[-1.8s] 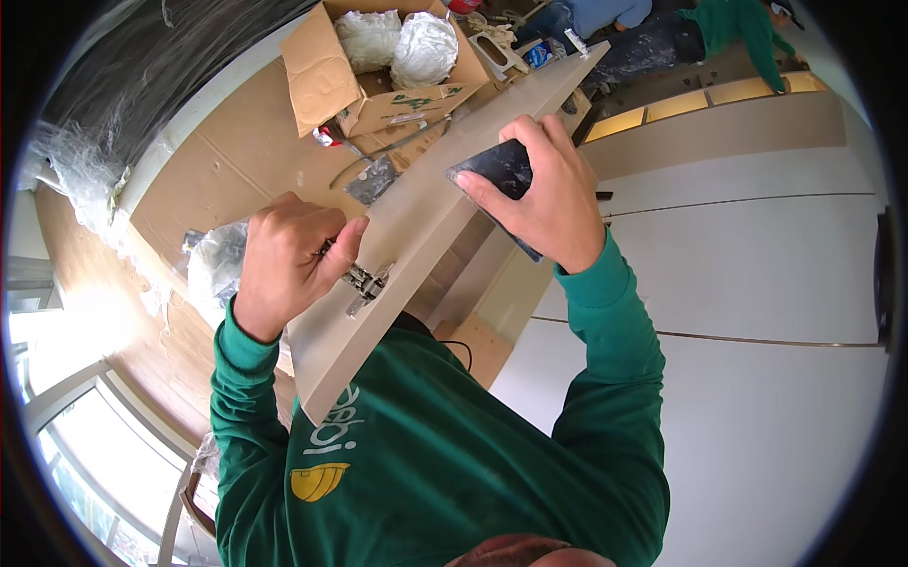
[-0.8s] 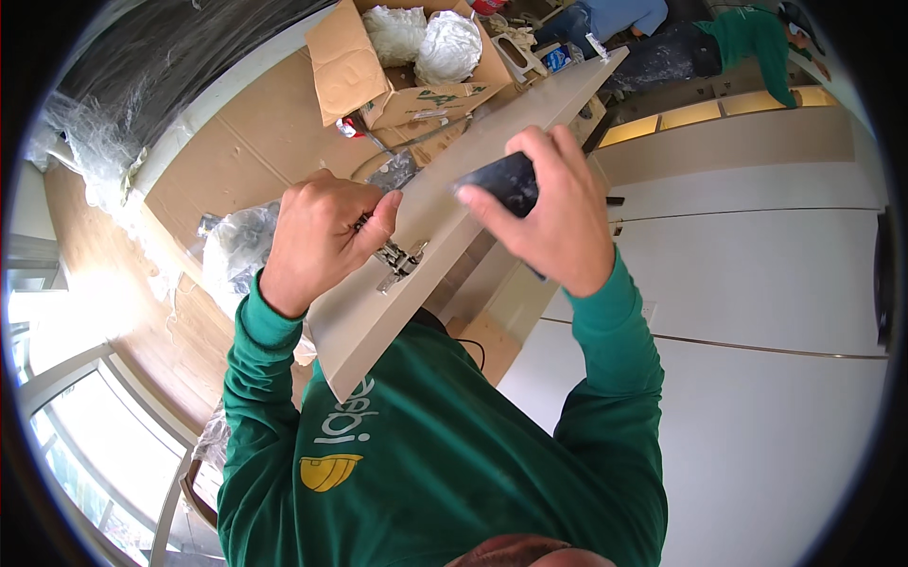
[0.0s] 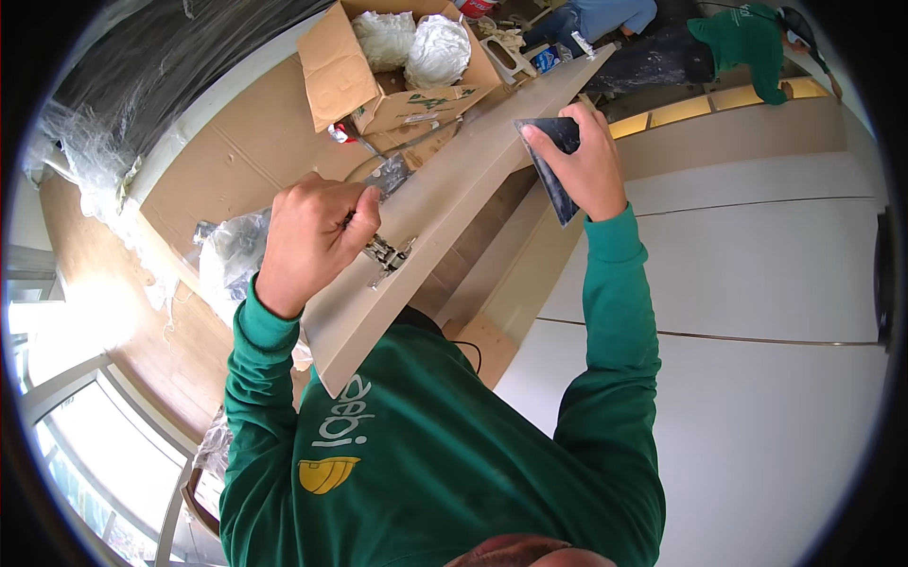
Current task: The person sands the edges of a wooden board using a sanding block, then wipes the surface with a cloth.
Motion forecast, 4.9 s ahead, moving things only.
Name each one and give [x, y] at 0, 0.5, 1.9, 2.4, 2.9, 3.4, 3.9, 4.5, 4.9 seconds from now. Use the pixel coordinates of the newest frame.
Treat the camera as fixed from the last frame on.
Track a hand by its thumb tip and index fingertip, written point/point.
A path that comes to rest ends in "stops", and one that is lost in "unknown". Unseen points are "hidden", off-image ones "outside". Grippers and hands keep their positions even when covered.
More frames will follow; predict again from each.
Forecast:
beige wooden cabinet door with hinges: [451, 191] [455, 186] [440, 192] [434, 194] [430, 197] [433, 185] [433, 202] [436, 195] [426, 182]
dark flat sanding block: [550, 150] [533, 175] [510, 190] [511, 200] [496, 213] [465, 249] [536, 178] [495, 177] [488, 178]
left hand: [374, 197]/[353, 219] [368, 190]/[344, 218] [369, 195]/[349, 220] [373, 195]/[351, 221] [376, 193]/[353, 217] [372, 192]/[342, 218] [361, 170]/[343, 197] [362, 160]/[343, 192] [366, 158]/[358, 184]
right hand: [525, 135]/[561, 119] [505, 165]/[544, 143] [473, 200]/[520, 168] [472, 205]/[519, 170] [452, 226]/[501, 188] [426, 258]/[471, 212] [510, 167]/[535, 142] [473, 156]/[514, 131] [450, 171]/[500, 142]

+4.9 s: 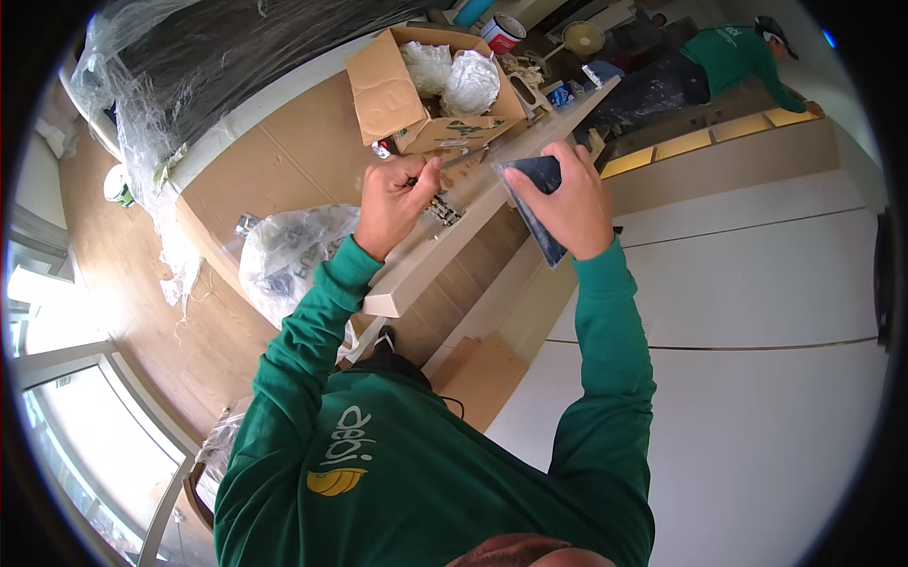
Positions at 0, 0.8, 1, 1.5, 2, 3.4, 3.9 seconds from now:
beige wooden cabinet door with hinges: [485, 187] [493, 162] [495, 159] [494, 163] [489, 172] [492, 180] [493, 182]
dark flat sanding block: [533, 187] [505, 203] [515, 193] [510, 200] [498, 219] [460, 261] [455, 268]
left hand: [439, 161]/[426, 184] [436, 157]/[424, 183] [439, 159]/[425, 183] [437, 155]/[427, 184] [414, 146]/[436, 189] [429, 145]/[440, 184] [430, 145]/[440, 184]
right hand: [506, 179]/[543, 161] [472, 204]/[513, 177] [483, 191]/[524, 166] [478, 201]/[522, 170] [467, 224]/[511, 192] [426, 267]/[473, 228] [424, 267]/[470, 229]

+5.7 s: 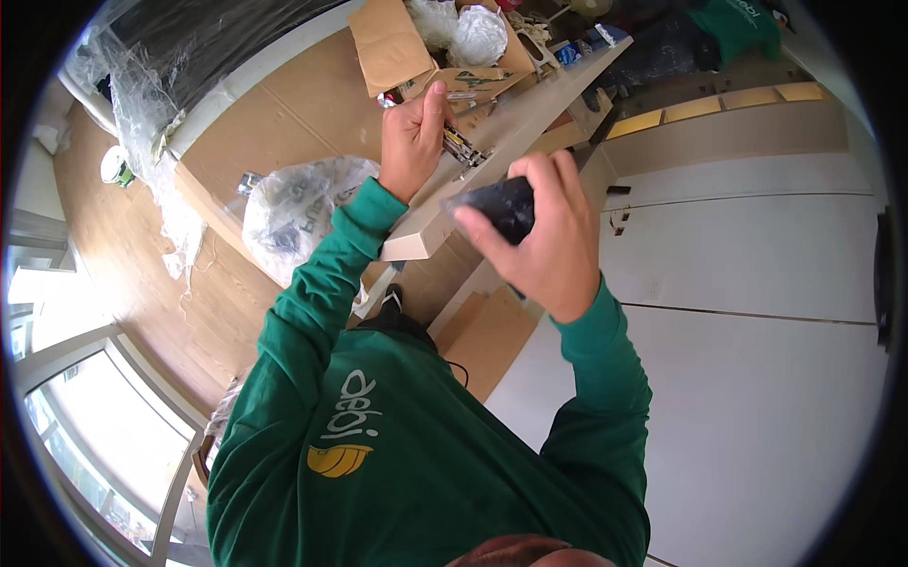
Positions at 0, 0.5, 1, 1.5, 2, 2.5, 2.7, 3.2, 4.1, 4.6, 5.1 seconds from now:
beige wooden cabinet door with hinges: [514, 130] [514, 129] [516, 128] [516, 129] [504, 134] [495, 127] [509, 116] [548, 112] [560, 74] [561, 90] [572, 73]
dark flat sanding block: [499, 210] [490, 218] [510, 200] [489, 221] [533, 257] [439, 207] [425, 186] [443, 180] [538, 75] [542, 57] [542, 57]
small grey piece of sandpaper: hidden hidden hidden hidden hidden hidden hidden hidden hidden [488, 53] [508, 50]
left hand: [438, 82]/[449, 124] [440, 83]/[450, 124] [444, 86]/[453, 125] [445, 86]/[453, 124] [446, 88]/[440, 125] [407, 97]/[409, 114] [393, 113]/[392, 117] [431, 200]/[433, 92] [568, 84]/[556, 62] [589, 101]/[566, 70] [585, 86]/[566, 59]
right hand: [464, 209]/[515, 176] [459, 210]/[513, 177] [470, 207]/[523, 175] [454, 221]/[506, 187] [531, 233]/[537, 223] [455, 204]/[449, 200] [438, 183]/[435, 180] [455, 182]/[454, 179] [545, 82]/[543, 82] [502, 66]/[499, 58] [511, 55]/[506, 47]

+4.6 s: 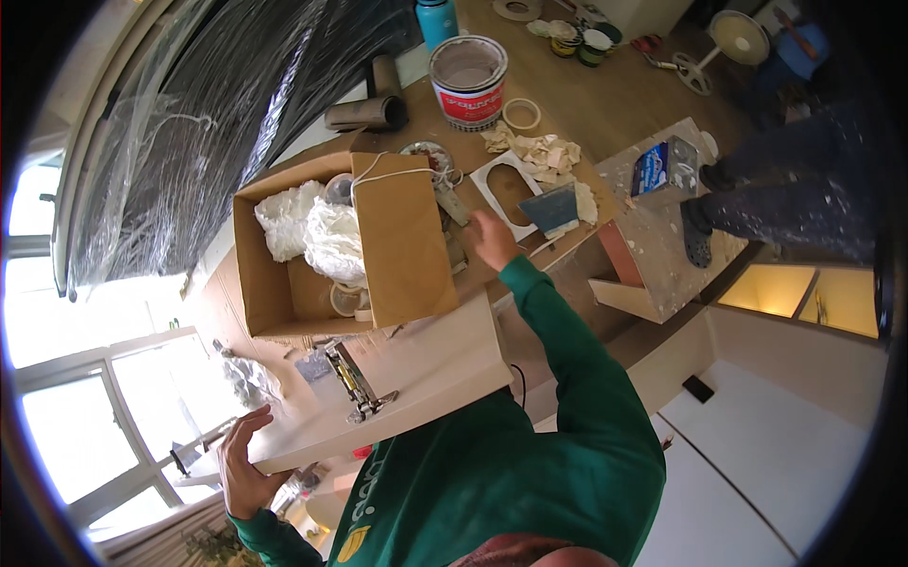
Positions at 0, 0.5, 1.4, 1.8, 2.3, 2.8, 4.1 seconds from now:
beige wooden cabinet door with hinges: [362, 397] [341, 396] [283, 437] [292, 438] [307, 444] [309, 450] [312, 459]
small grey piece of sandpaper: [453, 207] [490, 198] [289, 456] [417, 379] [393, 378] [517, 322] hidden
left hand: [299, 465]/[268, 420] [292, 448]/[266, 407] [288, 428]/[292, 395] [298, 434]/[302, 406] [303, 446]/[303, 420] [308, 459]/[307, 434] [312, 464]/[309, 443]
right hand: [477, 228]/[475, 213] [498, 205]/[496, 187] [356, 475]/[300, 474] [460, 407]/[399, 372] [456, 408]/[399, 379] [560, 371]/[529, 323] [475, 430]/[418, 398]

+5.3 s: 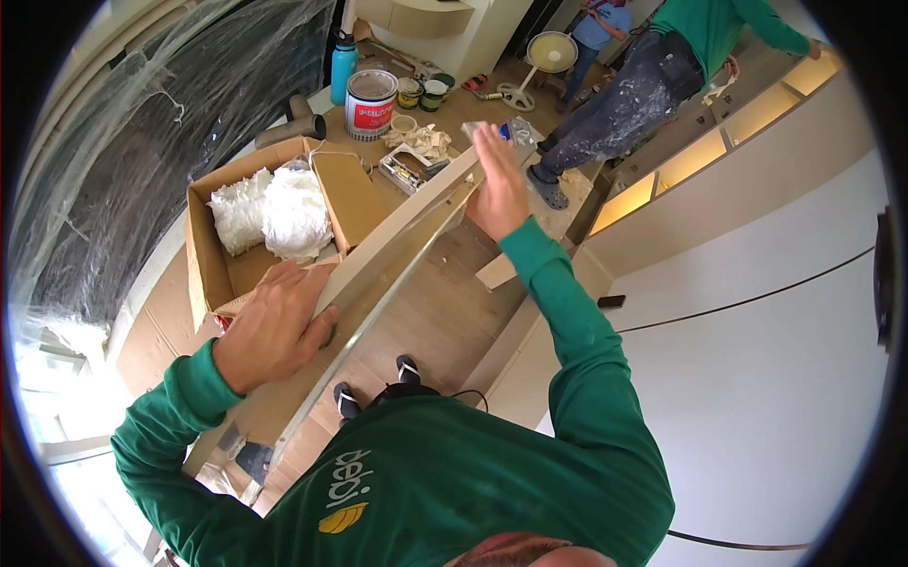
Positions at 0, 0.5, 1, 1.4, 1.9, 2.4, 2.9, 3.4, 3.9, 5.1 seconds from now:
beige wooden cabinet door with hinges: [340, 298] [338, 293] [335, 300] [316, 323] [277, 358] [271, 363] [225, 399] [207, 419] [222, 406] [195, 470]
small grey piece of sandpaper: [472, 130] [510, 124] [495, 137] [461, 138] [457, 122] [226, 343] hidden hidden hidden hidden
left hand: [329, 315]/[333, 270] [323, 312]/[329, 266] [323, 310]/[329, 267] [322, 309]/[323, 262] [196, 432]/[166, 379] [179, 453]/[161, 438] [181, 443]/[163, 429] [189, 441]/[171, 435] [189, 441]/[171, 434] [166, 512]/[150, 497]
right hand: [478, 180]/[463, 141] [522, 160]/[512, 113] [517, 177]/[492, 135] [486, 185]/[466, 131] [472, 156]/[455, 115] [284, 336]/[242, 303] [267, 348]/[219, 319] [307, 326]/[258, 286] [330, 288]/[290, 247] [218, 455]/[166, 436]

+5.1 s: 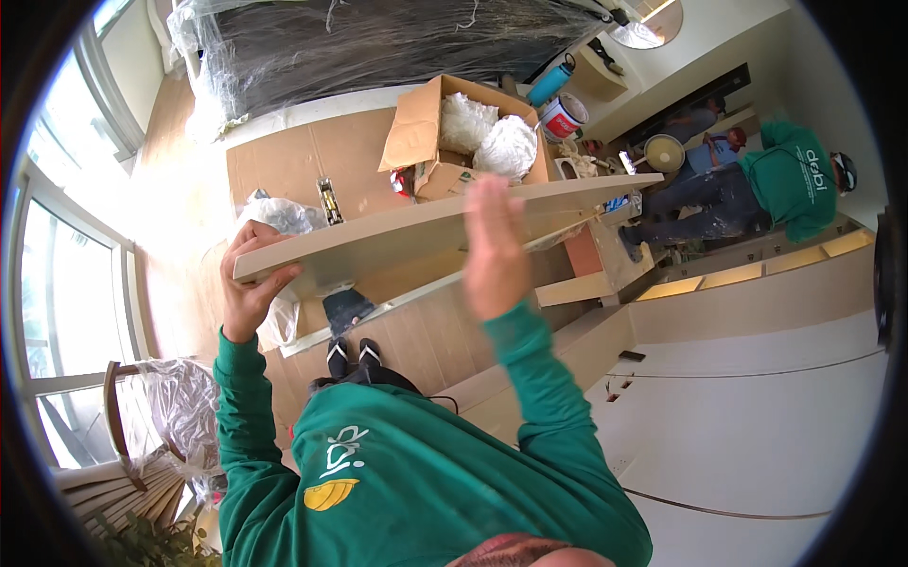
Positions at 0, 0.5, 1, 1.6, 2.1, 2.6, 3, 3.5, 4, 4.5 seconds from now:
beige wooden cabinet door with hinges: [440, 234] [441, 229] [392, 235] [431, 253] [463, 258] [468, 249] [447, 248] [451, 244] stops
small grey piece of sandpaper: hidden hidden [266, 270] [452, 233] [570, 216] hidden hidden hidden hidden hidden
left hand: [297, 270]/[289, 243] [308, 273]/[303, 244] [322, 285]/[317, 245] [331, 305]/[324, 269] [321, 318]/[316, 286] [319, 314]/[312, 282] [309, 306]/[300, 272] stops
right hand: [476, 234]/[466, 184] [395, 266]/[376, 210] [324, 301]/[297, 244] [506, 263]/[504, 209] [563, 241]/[577, 213] [563, 249]/[577, 218] [510, 258]/[522, 219] [463, 270]/[468, 228] [472, 274]/[472, 231] [492, 261]/[495, 217]

